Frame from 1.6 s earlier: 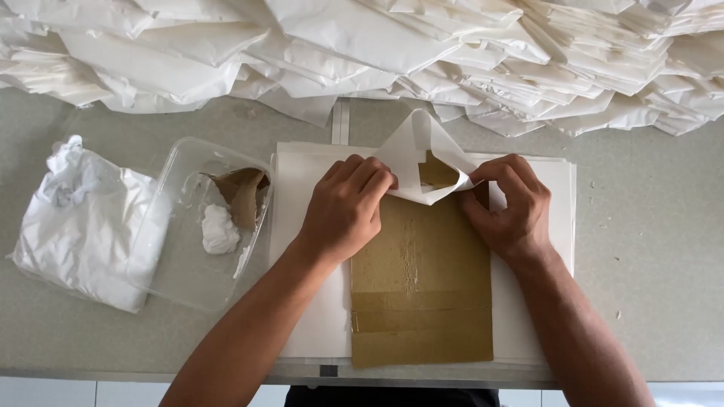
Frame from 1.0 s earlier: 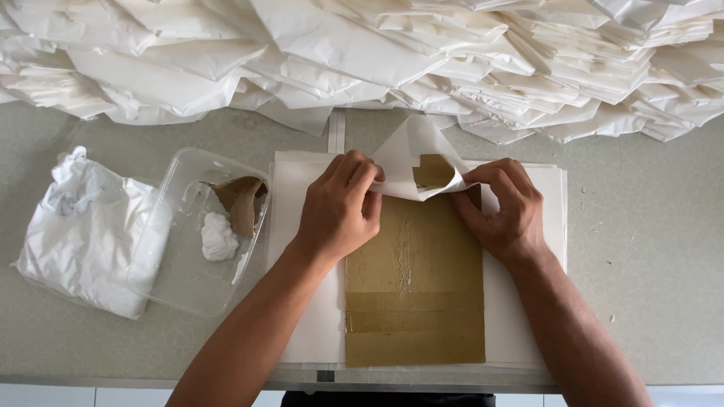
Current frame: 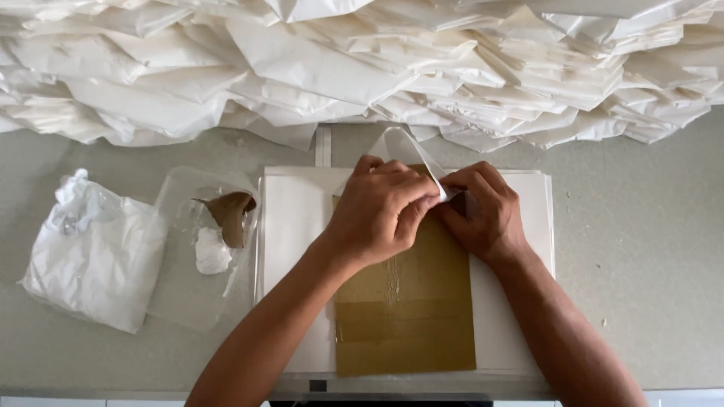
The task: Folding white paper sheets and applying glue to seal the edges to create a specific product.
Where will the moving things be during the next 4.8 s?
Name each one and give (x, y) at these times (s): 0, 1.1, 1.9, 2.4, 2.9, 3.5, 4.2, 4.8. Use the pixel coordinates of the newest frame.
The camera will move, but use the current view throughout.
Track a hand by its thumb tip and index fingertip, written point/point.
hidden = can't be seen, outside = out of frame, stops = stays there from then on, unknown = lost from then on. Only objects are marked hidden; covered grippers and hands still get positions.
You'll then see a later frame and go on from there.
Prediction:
folded white paper bag: (405, 161) (396, 171) (397, 171) (397, 174) (398, 186) stops
left hand: (434, 201)/(434, 204) (351, 190)/(351, 188) (351, 188)/(352, 186) (360, 196)/(363, 197) (351, 212)/(361, 217) (389, 226)/(375, 198) (393, 242)/(395, 157) (393, 243)/(391, 168)
right hand: (441, 196)/(443, 184) (449, 182)/(449, 192) (449, 182)/(443, 182) (454, 188)/(446, 189) (447, 203)/(442, 204) (429, 204)/(438, 200) stops

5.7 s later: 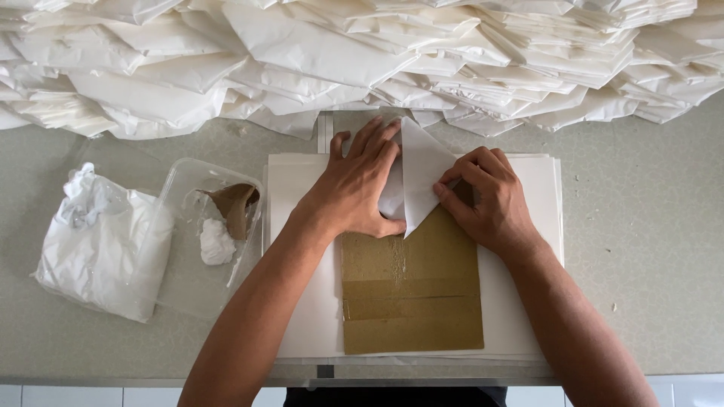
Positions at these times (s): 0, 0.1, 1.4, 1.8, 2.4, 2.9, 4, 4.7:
left hand: (400, 232)/(393, 159) (399, 232)/(393, 159) (401, 233)/(394, 159) (402, 233)/(395, 159) (403, 234)/(396, 155) (400, 238)/(417, 141) (392, 237)/(414, 151) (381, 200)/(405, 151)
right hand: (435, 187)/(445, 181) (435, 186)/(445, 182) (435, 187)/(445, 181) (436, 188)/(445, 182) (437, 188)/(445, 181) (470, 169)/(482, 162) (414, 240)/(445, 203) (427, 203)/(455, 182)

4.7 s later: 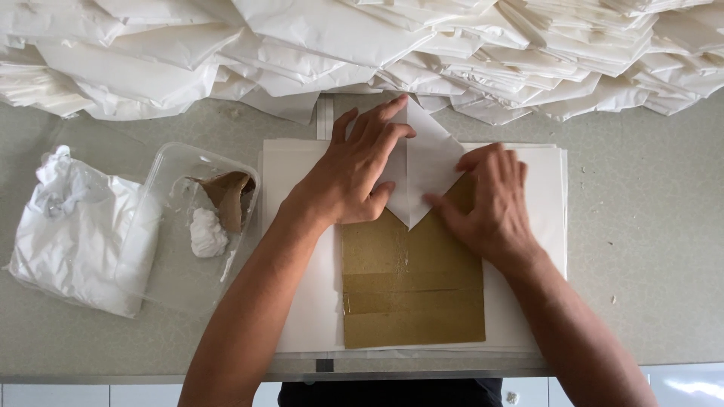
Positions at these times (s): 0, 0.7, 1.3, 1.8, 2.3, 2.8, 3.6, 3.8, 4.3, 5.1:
folded white paper bag: (408, 164) (403, 160) (412, 164) (414, 168) (410, 176) (409, 178) (403, 169) (403, 170) (406, 172) (415, 174)
left hand: (384, 189)/(410, 137) (341, 164)/(362, 139) (397, 217)/(411, 156) (397, 218)/(411, 158) (396, 216)/(411, 158) (398, 219)/(408, 159) (393, 198)/(384, 142) (367, 225)/(355, 166) (396, 192)/(390, 151) (390, 184)/(409, 150)
right hand: (432, 193)/(461, 171) (402, 223)/(403, 177) (419, 211)/(430, 156) (438, 142)/(429, 121) (413, 127)/(409, 100) (405, 131)/(402, 103) (420, 131)/(407, 102) (418, 131)/(406, 103) (411, 128)/(405, 101) (404, 111)/(402, 94)

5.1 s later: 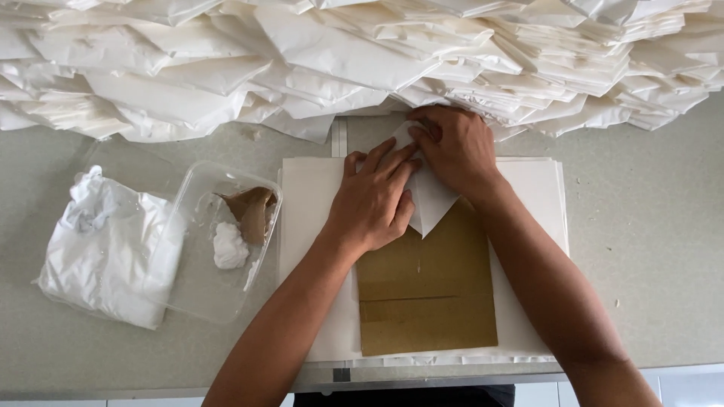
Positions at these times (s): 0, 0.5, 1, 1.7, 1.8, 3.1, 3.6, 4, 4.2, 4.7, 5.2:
folded white paper bag: (425, 187) (431, 184) (432, 183) (426, 189) (427, 190) (427, 193) (424, 199) (424, 201) (424, 197) (421, 186) (419, 199)
left hand: (403, 196)/(419, 165) (404, 200)/(422, 179) (407, 198)/(419, 181) (405, 197)/(415, 173) (404, 197)/(420, 175) (402, 199)/(417, 181) (406, 198)/(416, 180) (406, 196)/(410, 186) (406, 195)/(415, 184) (384, 197)/(418, 177) (398, 191)/(416, 176)
right hand: (413, 130)/(410, 115) (430, 133)/(426, 126) (428, 146)/(425, 140) (443, 173)/(431, 171) (443, 168)/(430, 160) (437, 151)/(411, 151) (424, 162)/(384, 149) (413, 157)/(386, 151) (418, 157)/(394, 146) (442, 179)/(433, 179) (398, 190)/(390, 181)

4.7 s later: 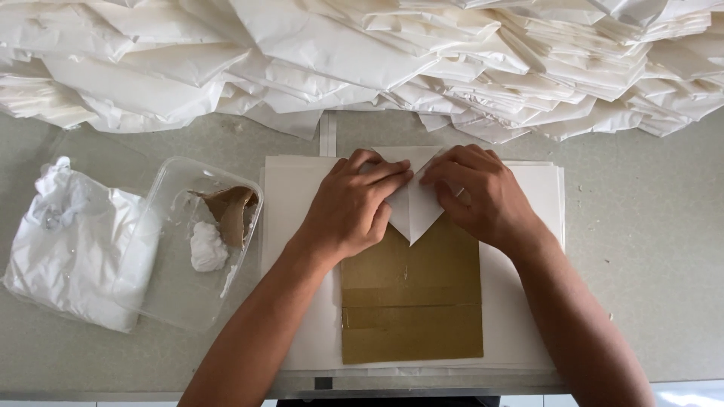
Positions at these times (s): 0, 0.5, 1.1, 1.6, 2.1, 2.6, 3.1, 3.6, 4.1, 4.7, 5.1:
folded white paper bag: (412, 190) (410, 204) (429, 190) (432, 189) (415, 233) (417, 192) stops
brown cardboard glue spreader: (232, 224) (232, 224) (216, 228) (184, 241) (384, 193) (475, 201) (428, 219) (427, 230) (424, 227) (426, 243) (423, 223)
left hand: (372, 201)/(410, 180) (387, 194)/(408, 179) (394, 191)/(414, 173) (403, 189)/(416, 179) (399, 184)/(402, 183) (399, 196)/(407, 186) (398, 195)/(407, 186) (396, 196)/(408, 185) (397, 196)/(409, 185) (396, 198)/(408, 185) (390, 202)/(411, 185)
right hand: (435, 184)/(425, 183) (386, 197)/(378, 188) (224, 219)/(222, 222) (193, 232)/(181, 234) (378, 218)/(372, 178) (467, 214)/(470, 206) (452, 206)/(416, 210) (444, 231)/(416, 233) (446, 230)/(414, 232) (443, 240)/(416, 252) (423, 226)/(415, 227)

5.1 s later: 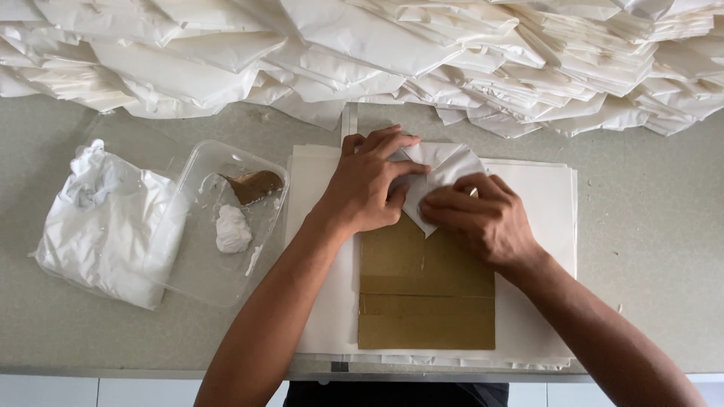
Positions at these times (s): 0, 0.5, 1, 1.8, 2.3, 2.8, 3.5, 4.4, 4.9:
brown cardboard glue spreader: (436, 213) (445, 229) (255, 215) stops
left hand: (405, 189)/(425, 174) (402, 187)/(429, 174) (407, 189)/(428, 173) (409, 219)/(419, 188) (384, 182)/(414, 174) (396, 190)/(421, 188) (420, 188)/(404, 194) (423, 171)/(411, 179) (423, 169)/(416, 166)
right hand: (437, 212)/(429, 213) (451, 227)/(436, 222) (268, 209)/(266, 220) (419, 208)/(440, 207) (454, 201)/(495, 186) (452, 198)/(446, 188) (452, 188)/(459, 193) (451, 167)/(454, 177) (445, 167)/(453, 175)

